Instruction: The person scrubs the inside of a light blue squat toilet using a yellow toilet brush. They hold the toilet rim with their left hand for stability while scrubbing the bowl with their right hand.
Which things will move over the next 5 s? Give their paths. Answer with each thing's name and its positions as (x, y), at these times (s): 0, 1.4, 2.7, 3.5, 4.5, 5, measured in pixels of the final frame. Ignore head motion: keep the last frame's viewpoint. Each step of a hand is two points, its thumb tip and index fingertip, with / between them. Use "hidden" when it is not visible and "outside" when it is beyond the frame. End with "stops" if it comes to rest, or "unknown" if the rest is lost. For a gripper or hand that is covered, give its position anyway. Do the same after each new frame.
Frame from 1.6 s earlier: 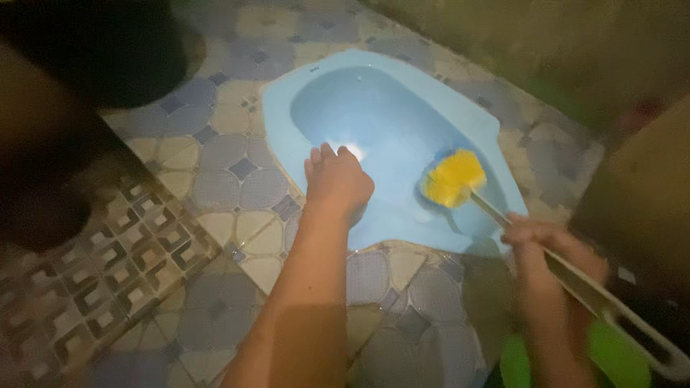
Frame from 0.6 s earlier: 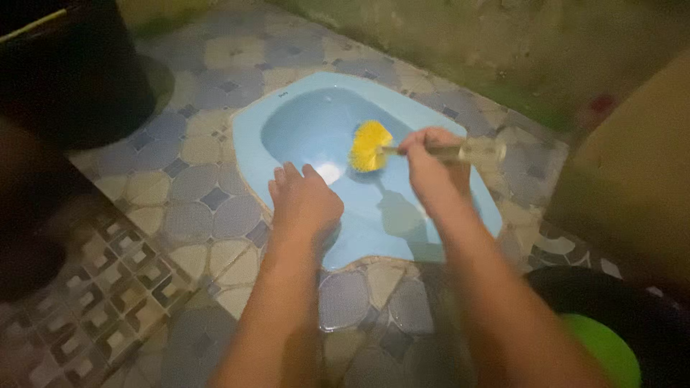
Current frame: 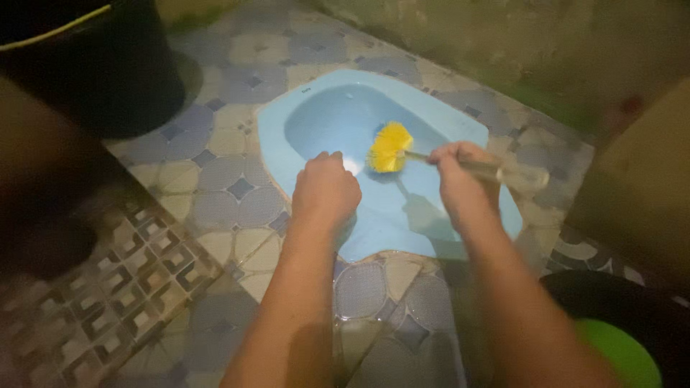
yellow and blue toilet brush: (406, 154) (409, 148) (439, 179) (438, 204) (386, 161) (389, 162)
left hand: (342, 175)/(339, 164) (430, 179)/(441, 161) (319, 161)/(310, 139) (313, 153)/(311, 134) (321, 152)/(318, 133) (325, 159)/(322, 141)
right hand: (437, 155)/(435, 160) (435, 166)/(423, 162) (472, 186)/(461, 207) (438, 262)/(451, 289) (394, 174)/(404, 188) (389, 190)/(396, 201)

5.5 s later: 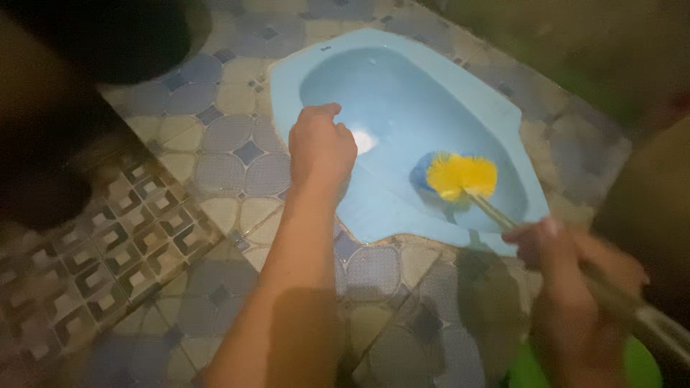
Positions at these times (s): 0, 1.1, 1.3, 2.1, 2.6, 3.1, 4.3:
yellow and blue toilet brush: (473, 195) (442, 172) (468, 210) (391, 162) (432, 188) (428, 182) (400, 139)
right hand: (545, 221)/(510, 237) (541, 149)/(520, 170) (610, 210)/(589, 236) (490, 162)/(478, 164) (580, 198)/(571, 225) (517, 173)/(509, 189) (369, 164)/(388, 178)

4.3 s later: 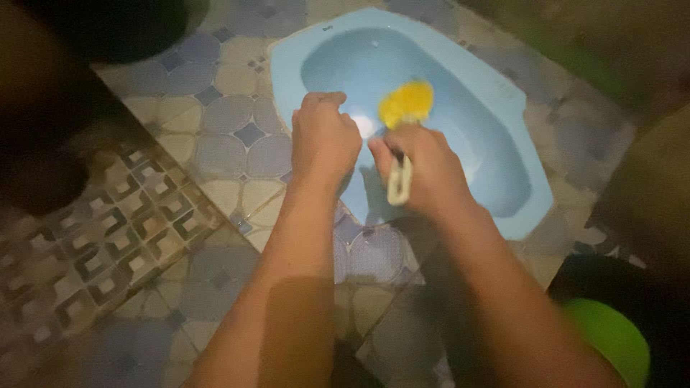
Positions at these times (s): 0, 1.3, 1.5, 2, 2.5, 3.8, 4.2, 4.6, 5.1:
yellow and blue toilet brush: (406, 119) (405, 114) (456, 167) (407, 104) (443, 131) (477, 165) (440, 116) (486, 146) (490, 174)
left hand: (341, 117)/(341, 96) (333, 112)/(333, 93) (333, 115)/(330, 93) (331, 114)/(327, 95) (333, 116)/(330, 97) (356, 115)/(354, 97) (361, 110)/(360, 87) (363, 113)/(361, 93) (362, 115)/(361, 95)
right hand: (374, 145)/(395, 159) (373, 147)/(393, 160) (441, 200)/(443, 218) (399, 117)/(410, 136) (397, 176)/(414, 187) (456, 213)/(454, 225) (419, 132)/(428, 146) (550, 176)/(512, 187) (532, 220)/(508, 231)

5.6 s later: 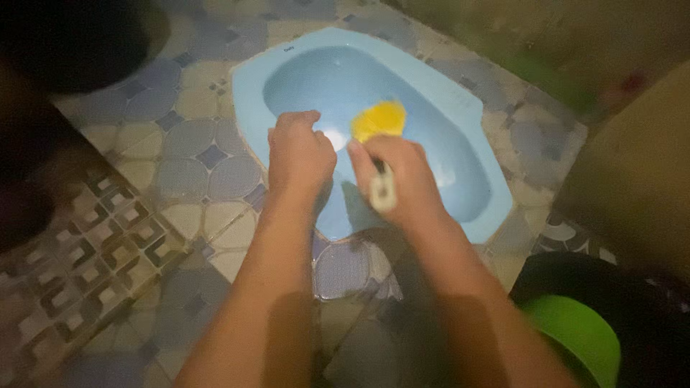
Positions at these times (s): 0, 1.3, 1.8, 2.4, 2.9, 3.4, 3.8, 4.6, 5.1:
yellow and blue toilet brush: (379, 131) (381, 122) (388, 139) (422, 176) (413, 179) (343, 127) (338, 141) (337, 147) (312, 131)
left hand: (316, 135)/(314, 114) (309, 133)/(312, 114) (310, 133)/(314, 114) (315, 132)/(316, 113) (304, 133)/(308, 112) (300, 128)/(303, 107) (284, 142)/(284, 120) (278, 180)/(273, 151) (260, 191)/(252, 167)
right hand: (357, 153)/(367, 168) (382, 127)/(391, 149) (392, 169)/(396, 186) (429, 214)/(424, 230) (421, 219)/(417, 228) (331, 174)/(343, 163) (363, 192)/(354, 174) (354, 148)/(350, 159) (328, 166)/(316, 155)

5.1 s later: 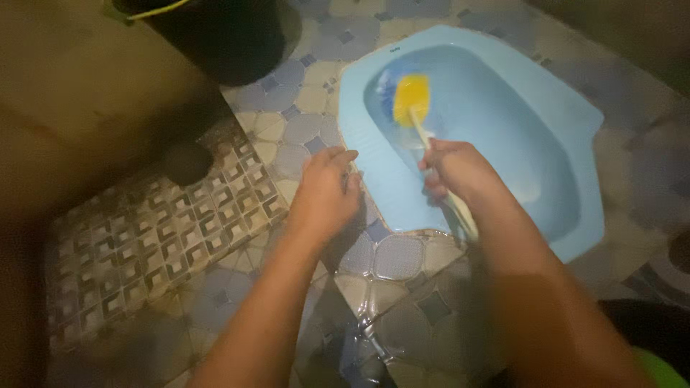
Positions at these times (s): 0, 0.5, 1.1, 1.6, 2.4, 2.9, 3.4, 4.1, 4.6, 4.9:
yellow and blue toilet brush: (417, 122) (420, 118) (414, 146) (488, 176) (543, 209) (434, 154) (512, 177) (479, 125) (470, 118) (451, 104)
left hand: (355, 174)/(354, 151) (351, 172)/(348, 145) (350, 170)/(348, 145) (352, 169)/(352, 147) (363, 175)/(362, 144) (369, 181)/(368, 151) (370, 180)/(368, 152) (381, 196)/(378, 166) (369, 179)/(362, 151) (355, 175)/(346, 148)
right hand: (425, 159)/(417, 145) (443, 159)/(438, 142) (453, 196)/(447, 182) (604, 235)/(569, 202) (664, 243)/(647, 223) (461, 194)/(460, 176) (580, 239)/(573, 220) (487, 162)/(477, 162) (459, 141)/(449, 143) (463, 139)/(451, 148)

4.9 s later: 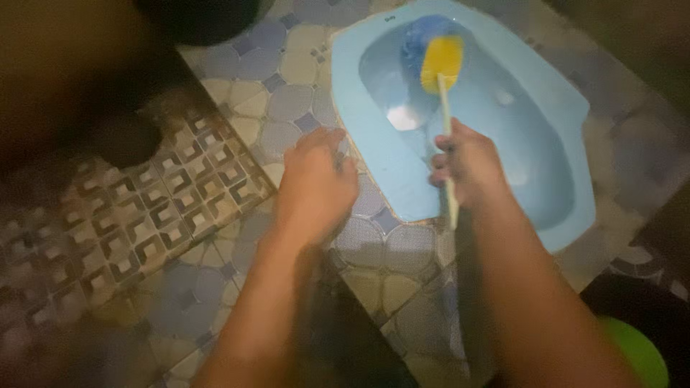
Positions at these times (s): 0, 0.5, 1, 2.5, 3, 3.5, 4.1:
yellow and blue toilet brush: (443, 88) (441, 102) (433, 148) (526, 162) (563, 168) (580, 162) (574, 172)
left hand: (350, 162)/(338, 132) (362, 162)/(352, 131) (364, 164)/(356, 130) (389, 150)/(387, 112) (384, 156)/(379, 123) (382, 160)/(379, 129) (387, 161)/(381, 128)
right hand: (454, 126)/(440, 135) (435, 123)/(430, 126) (474, 224)/(460, 192) (455, 189)/(491, 212) (478, 191)/(501, 221) (527, 186)/(522, 212) (506, 205)/(526, 235)

